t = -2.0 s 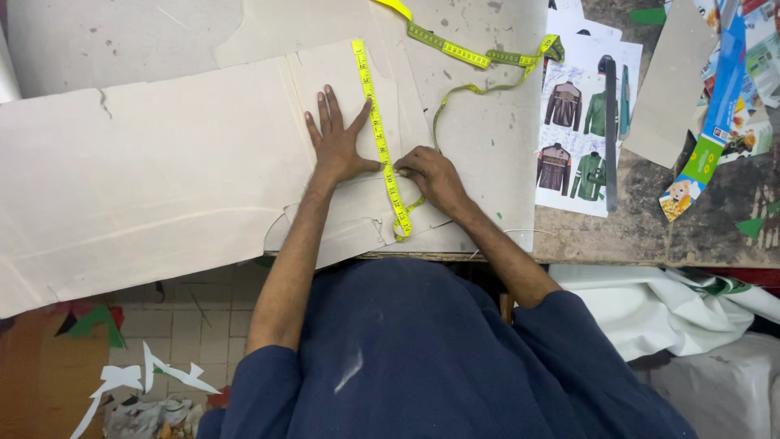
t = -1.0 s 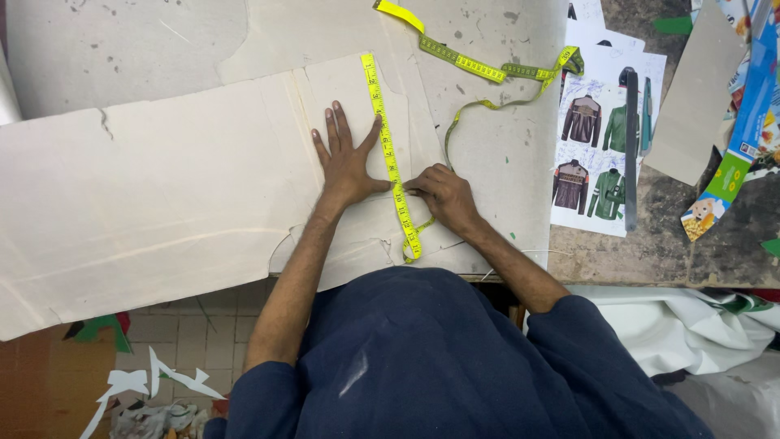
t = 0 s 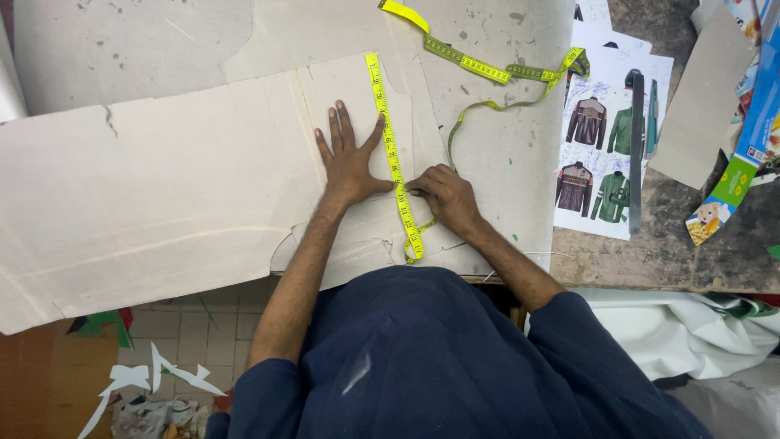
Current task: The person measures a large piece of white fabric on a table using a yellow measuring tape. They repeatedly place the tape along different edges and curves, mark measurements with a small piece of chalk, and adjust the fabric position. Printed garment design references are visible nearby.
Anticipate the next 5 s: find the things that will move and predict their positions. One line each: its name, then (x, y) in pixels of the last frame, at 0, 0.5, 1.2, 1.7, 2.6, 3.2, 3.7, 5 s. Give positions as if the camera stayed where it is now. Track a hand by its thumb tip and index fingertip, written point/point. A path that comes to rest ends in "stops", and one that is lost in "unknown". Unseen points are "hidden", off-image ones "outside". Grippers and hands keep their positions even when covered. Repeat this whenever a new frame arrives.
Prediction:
yellow measuring tape: (452, 134) (451, 136) (452, 139) (452, 138) (455, 142) (456, 148) stops
small piece of chalk: (408, 190) (409, 190) (409, 191) (410, 189) (412, 189) (415, 191) (417, 200) (377, 204)
left hand: (396, 191)/(382, 118) (395, 191)/(383, 119) (397, 179)/(382, 119) (398, 177)/(384, 115) (396, 177)/(399, 150) (416, 246)/(405, 225) (416, 224)/(408, 201) (412, 233)/(410, 216)
right hand: (414, 192)/(411, 186) (414, 193)/(411, 186) (415, 194)/(411, 187) (417, 192)/(413, 184) (419, 192)/(415, 185) (420, 193)/(418, 185) (422, 200)/(419, 194) (383, 202)/(380, 200)

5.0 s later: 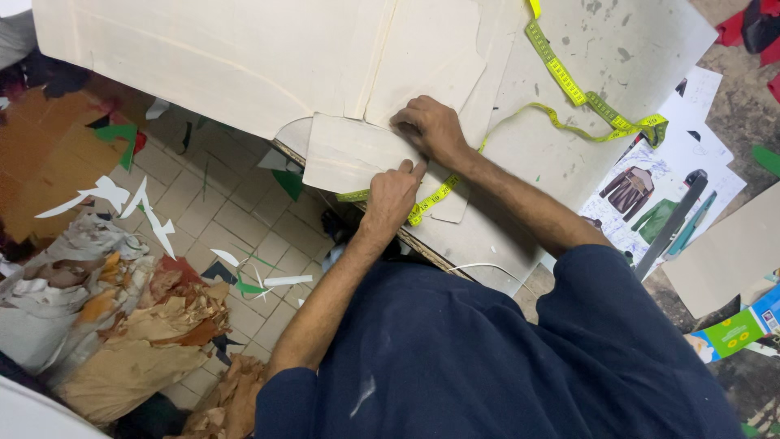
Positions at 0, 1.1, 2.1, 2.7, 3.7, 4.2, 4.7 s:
yellow measuring tape: (500, 124) (491, 126) (496, 124) (506, 115) (500, 82) (509, 103) (502, 107)
large off-white pattern piece: (256, 55) (256, 55) (256, 55) (256, 55) outside outside outside
small piece of chalk: (394, 124) (374, 114) (359, 115) (528, 161) (506, 182) stops
left hand: (410, 180)/(418, 163) (364, 157)/(362, 123) (378, 153)/(371, 130) (357, 209)/(346, 183) outside outside outside
right hand: (400, 128)/(398, 122) (378, 117)/(377, 108) (361, 113)/(357, 106) (528, 160)/(531, 151) (412, 150)/(417, 158) (428, 191)/(432, 197) (428, 195)/(429, 197)

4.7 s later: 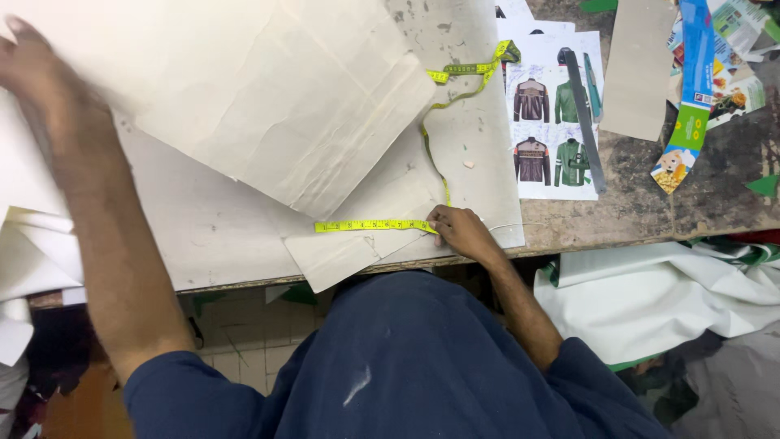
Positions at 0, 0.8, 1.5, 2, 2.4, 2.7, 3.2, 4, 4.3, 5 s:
yellow measuring tape: (424, 127) (480, 94) (483, 86) (474, 89) (468, 90) (465, 92) (465, 93) hidden hidden (462, 151)
large off-white pattern piece: (244, 85) (290, 150) (290, 158) (289, 163) (288, 169) (287, 170) (286, 172) (284, 160) (283, 155) (258, 119)
left hand: (21, 14)/outside (194, 180)/(163, 169) (180, 191)/(147, 197) (187, 202)/(154, 209) (187, 206)/(167, 204) (185, 208)/(165, 206) (183, 208)/(159, 209) (182, 199)/(147, 202) (180, 192)/(147, 194) (210, 188)/(184, 189)
right hand: (430, 225)/(431, 225) (466, 222)/(466, 213) (465, 213)/(466, 214) (466, 209)/(466, 211) (466, 208)/(466, 205) (465, 210)/(466, 205) (465, 212)/(466, 206) (467, 209)/(469, 206) (471, 207)/(473, 202) (576, 142)/(584, 143)

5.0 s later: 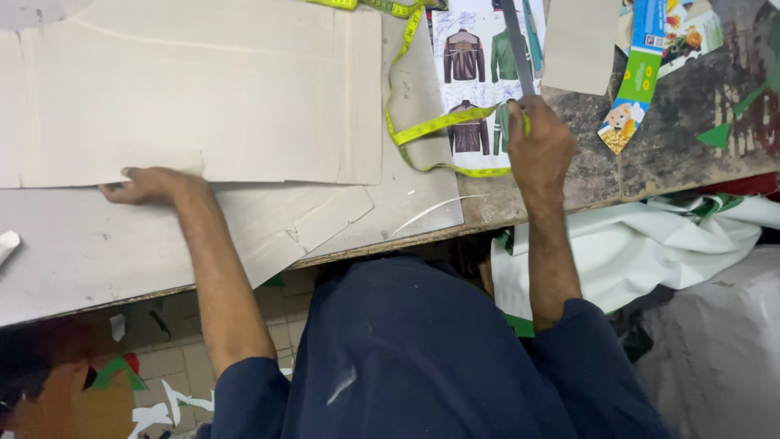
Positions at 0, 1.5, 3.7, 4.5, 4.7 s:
yellow measuring tape: (392, 122) (292, 148) (365, 144) (378, 143) (379, 142)
large off-white pattern piece: (183, 95) (213, 70) stops
left hand: (136, 177)/(108, 180) outside unknown
right hand: (512, 106)/(520, 106) (201, 145)/(216, 150) (389, 139)/(395, 139) (399, 141)/(406, 136) (402, 140)/(409, 136)

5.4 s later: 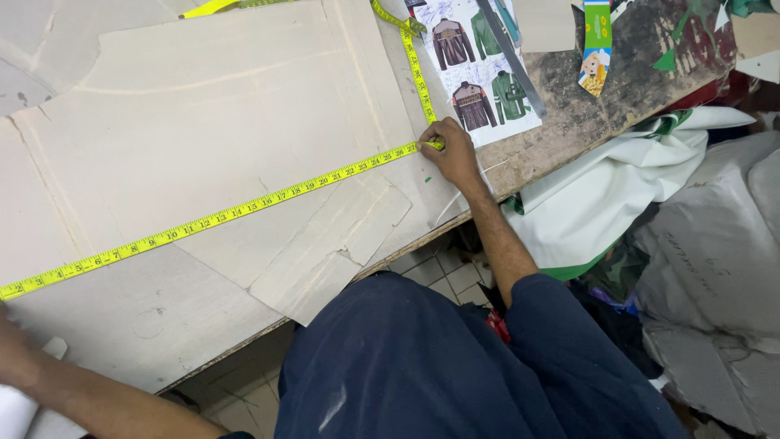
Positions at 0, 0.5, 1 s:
left hand: outside/(3, 304) (22, 298)/(34, 300) (29, 306)/(41, 308)

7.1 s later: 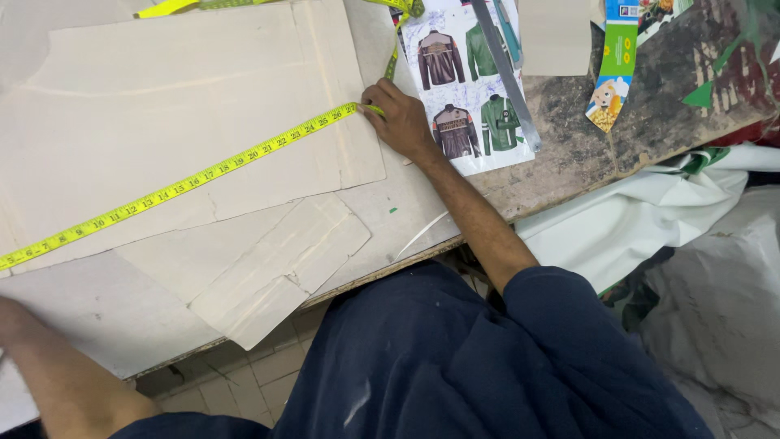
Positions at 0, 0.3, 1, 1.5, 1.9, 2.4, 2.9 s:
yellow measuring tape: (341, 113) (341, 118) (359, 172) (360, 174) (342, 175) (325, 174) (331, 179)
right hand: (360, 109)/(368, 102) (362, 115)/(369, 108) (382, 169)/(388, 162) (387, 171)/(391, 163) (383, 165)/(390, 156) (393, 152)/(400, 146) (399, 156)/(405, 151)

